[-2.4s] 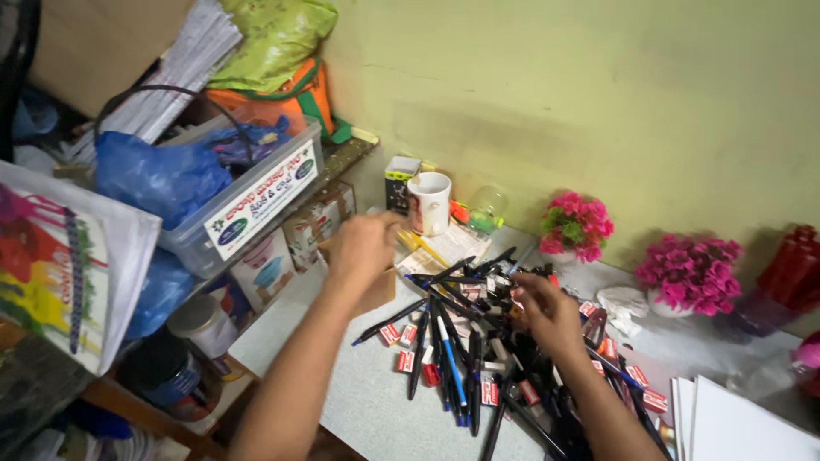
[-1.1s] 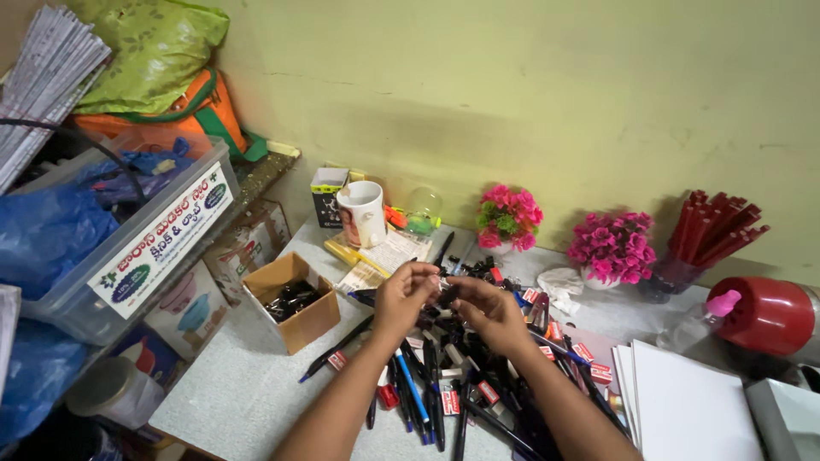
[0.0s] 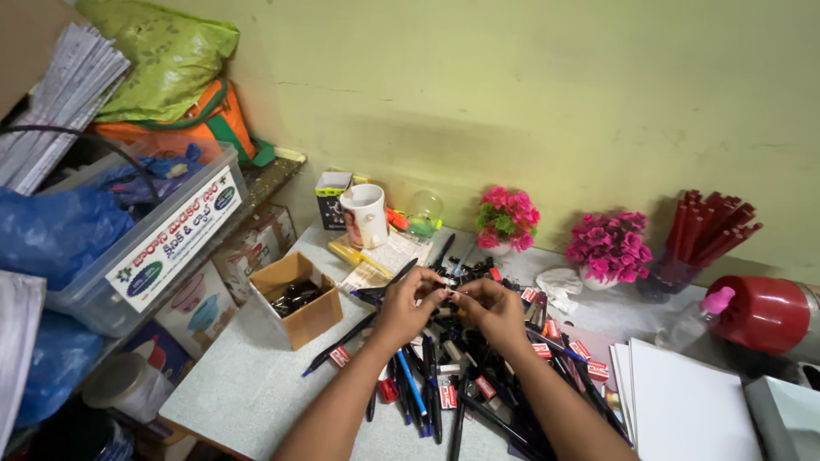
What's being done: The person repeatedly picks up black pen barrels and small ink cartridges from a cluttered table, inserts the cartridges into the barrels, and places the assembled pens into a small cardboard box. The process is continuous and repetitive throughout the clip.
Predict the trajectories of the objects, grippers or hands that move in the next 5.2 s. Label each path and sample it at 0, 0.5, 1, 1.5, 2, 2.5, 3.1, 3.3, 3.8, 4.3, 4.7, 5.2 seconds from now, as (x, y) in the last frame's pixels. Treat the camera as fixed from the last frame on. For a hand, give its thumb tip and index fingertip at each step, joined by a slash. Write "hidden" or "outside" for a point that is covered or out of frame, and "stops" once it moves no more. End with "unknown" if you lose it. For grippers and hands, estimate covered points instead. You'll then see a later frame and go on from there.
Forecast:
black binder clip: (447, 289) (288, 233) hidden hidden hidden hidden hidden hidden hidden hidden hidden hidden
black binder clip: hidden hidden hidden hidden hidden (465, 285) (455, 289) (452, 293) (446, 287) (448, 291) stops
left hand: (443, 293)/(439, 283) (298, 237)/(296, 226) (305, 271)/(305, 266) (444, 292)/(448, 280) (429, 314)/(442, 313) (419, 300)/(429, 300) (455, 302)/(458, 270) (458, 305)/(456, 273) (452, 296)/(448, 277) (444, 289)/(450, 278) (441, 293)/(452, 276) (442, 288)/(452, 284)
right hand: (457, 298)/(456, 293) (464, 287)/(459, 268) (463, 291)/(457, 277) (494, 284)/(490, 273) (497, 301)/(483, 294) (466, 299)/(459, 279) (471, 293)/(467, 287) (468, 300)/(459, 287) (460, 304)/(454, 278) (452, 312)/(450, 278) (455, 305)/(456, 282) (450, 309)/(454, 300)

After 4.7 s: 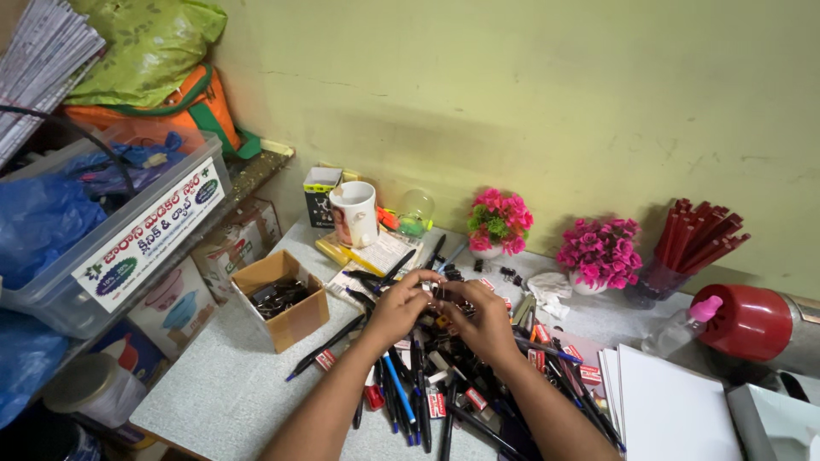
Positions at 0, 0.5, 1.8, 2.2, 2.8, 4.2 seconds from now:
black binder clip: (436, 292) (436, 296) (287, 274) (285, 269) hidden hidden
left hand: (429, 295)/(440, 278) (430, 290)/(440, 286) (291, 273)/(292, 266) (287, 261)/(280, 266) (291, 270)/(291, 270) (421, 308)/(431, 306)
right hand: (443, 308)/(445, 285) (439, 312)/(443, 303) (445, 295)/(434, 293) (442, 302)/(432, 298) (439, 306)/(429, 299) (480, 306)/(469, 289)

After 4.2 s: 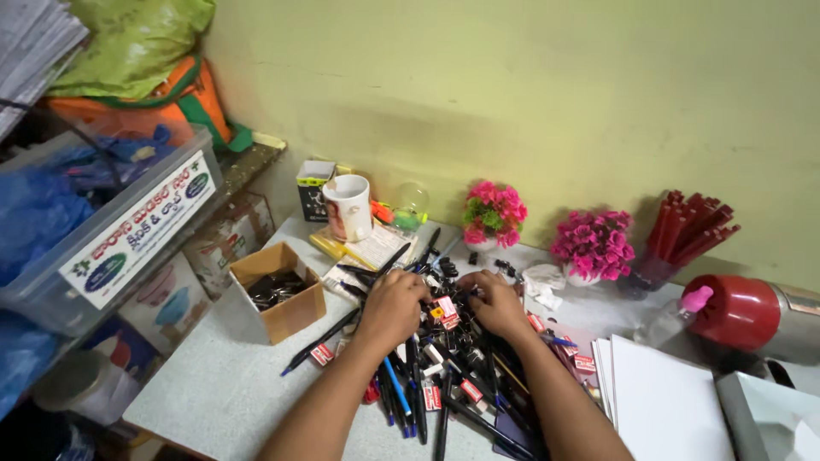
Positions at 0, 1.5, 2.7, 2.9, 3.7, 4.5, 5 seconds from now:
black binder clip: hidden (455, 276) (463, 304) (454, 295) (438, 295) (442, 290) (311, 258)
left hand: (416, 302)/(426, 299) (441, 335)/(440, 313) (447, 314)/(457, 291) (447, 304)/(447, 278) (444, 309)/(447, 265) (429, 287)/(437, 284) (305, 253)/(302, 247)
right hand: (474, 299)/(462, 282) (466, 280)/(460, 272) (468, 285)/(468, 273) (475, 283)/(482, 277) (449, 301)/(445, 288) (446, 306)/(454, 283) (446, 300)/(447, 279)

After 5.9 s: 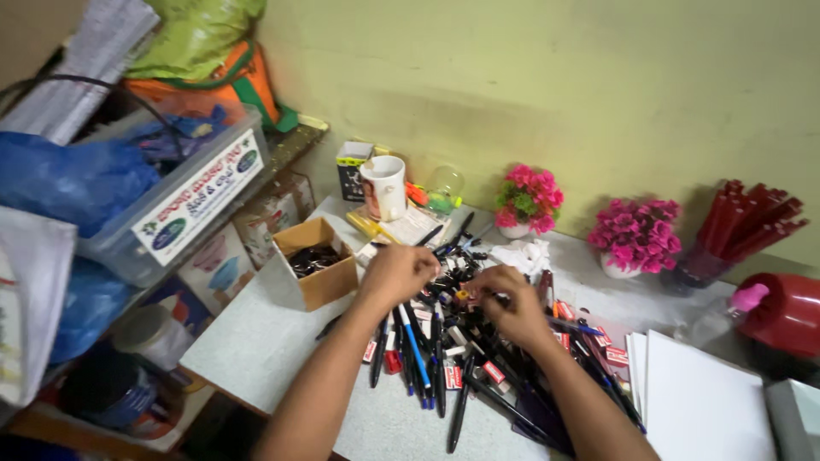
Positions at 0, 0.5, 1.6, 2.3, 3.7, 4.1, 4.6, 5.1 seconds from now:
black binder clip: hidden hidden (461, 293) (472, 288) (322, 230) hidden hidden hidden
left hand: (435, 268)/(434, 262) (451, 335)/(451, 321) (454, 282)/(451, 283) (464, 294)/(469, 297) (319, 236)/(321, 219) (334, 294)/(335, 239) (359, 274)/(328, 239) (421, 344)/(424, 305)
right hand: (481, 301)/(470, 283) (481, 304)/(478, 297) (469, 302)/(470, 285) (482, 295)/(483, 291) (483, 291)/(477, 281) (483, 293)/(477, 283) (481, 293)/(476, 282) (499, 278)/(495, 274)

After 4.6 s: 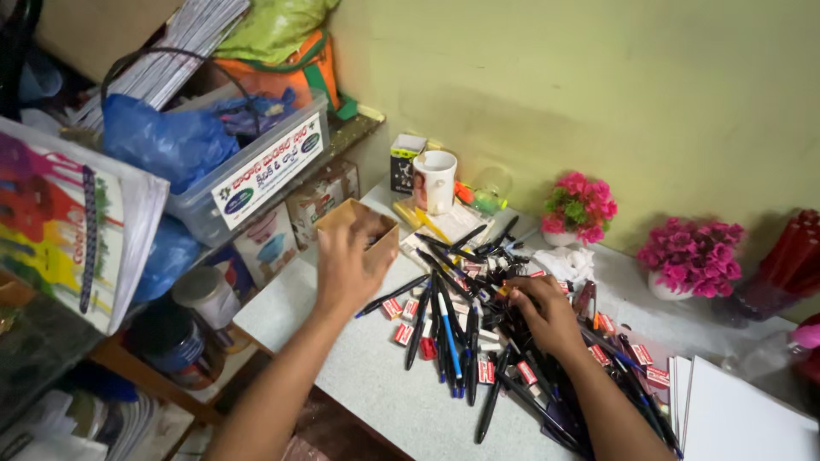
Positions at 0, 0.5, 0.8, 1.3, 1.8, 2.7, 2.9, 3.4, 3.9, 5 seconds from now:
black binder clip: hidden hidden hidden hidden (502, 272) (507, 288) (500, 282) (494, 274) (466, 258) hidden
black pen: (491, 400) (491, 400) (487, 411) (480, 389) (473, 365) stops
left hand: (398, 257)/(372, 221) (451, 332)/(457, 296) (486, 402)/(505, 383) (521, 387)/(514, 364) (502, 270)/(496, 269) (501, 289)/(498, 281) (497, 290)/(487, 273) (487, 278)/(472, 267) (469, 257)/(457, 241) (460, 231)/(464, 227)
right hand: (514, 292)/(510, 281) (535, 280)/(530, 276) (548, 276)/(539, 277) (547, 278)/(535, 280) (523, 286)/(522, 268) (517, 290)/(506, 275) (507, 290)/(504, 268) (502, 290)/(509, 264) (507, 288)/(509, 268) (510, 291)/(507, 279)

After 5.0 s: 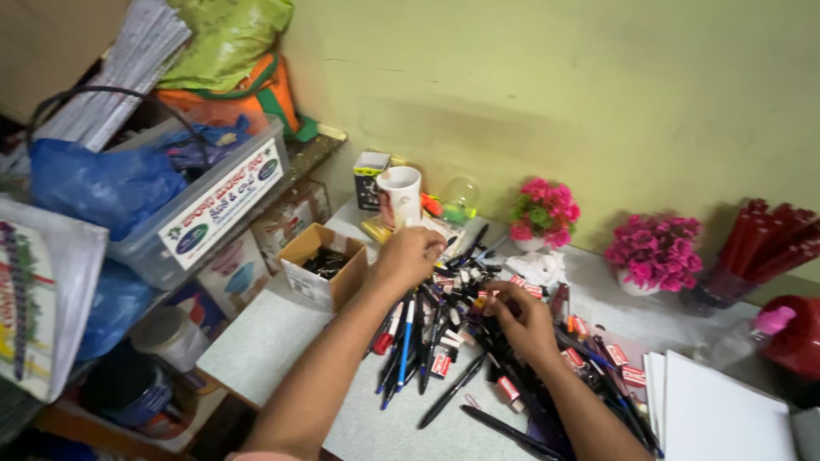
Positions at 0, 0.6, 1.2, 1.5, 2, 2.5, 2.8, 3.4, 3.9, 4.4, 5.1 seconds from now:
black binder clip: hidden hidden (483, 285) (480, 289) (475, 429) (470, 313) (489, 290) (481, 291) (477, 288) (484, 288) hidden
left hand: (436, 246)/(440, 241) (478, 261)/(473, 261) (476, 287)/(471, 282) (466, 277)/(467, 270) (446, 269)/(449, 257) (463, 281)/(467, 275) (475, 300)/(480, 280) (479, 297)/(479, 278) (472, 296)/(477, 277) (474, 294)/(481, 280) (458, 282)/(462, 280)
right hand: (492, 301)/(488, 289) (497, 298)/(491, 291) (500, 302)/(496, 286) (505, 306)/(495, 279) (504, 433)/(464, 399) (486, 328)/(469, 314) (501, 301)/(495, 283) (481, 314)/(488, 285) (489, 307)/(488, 280) (502, 294)/(498, 285) (349, 239)/(342, 233)

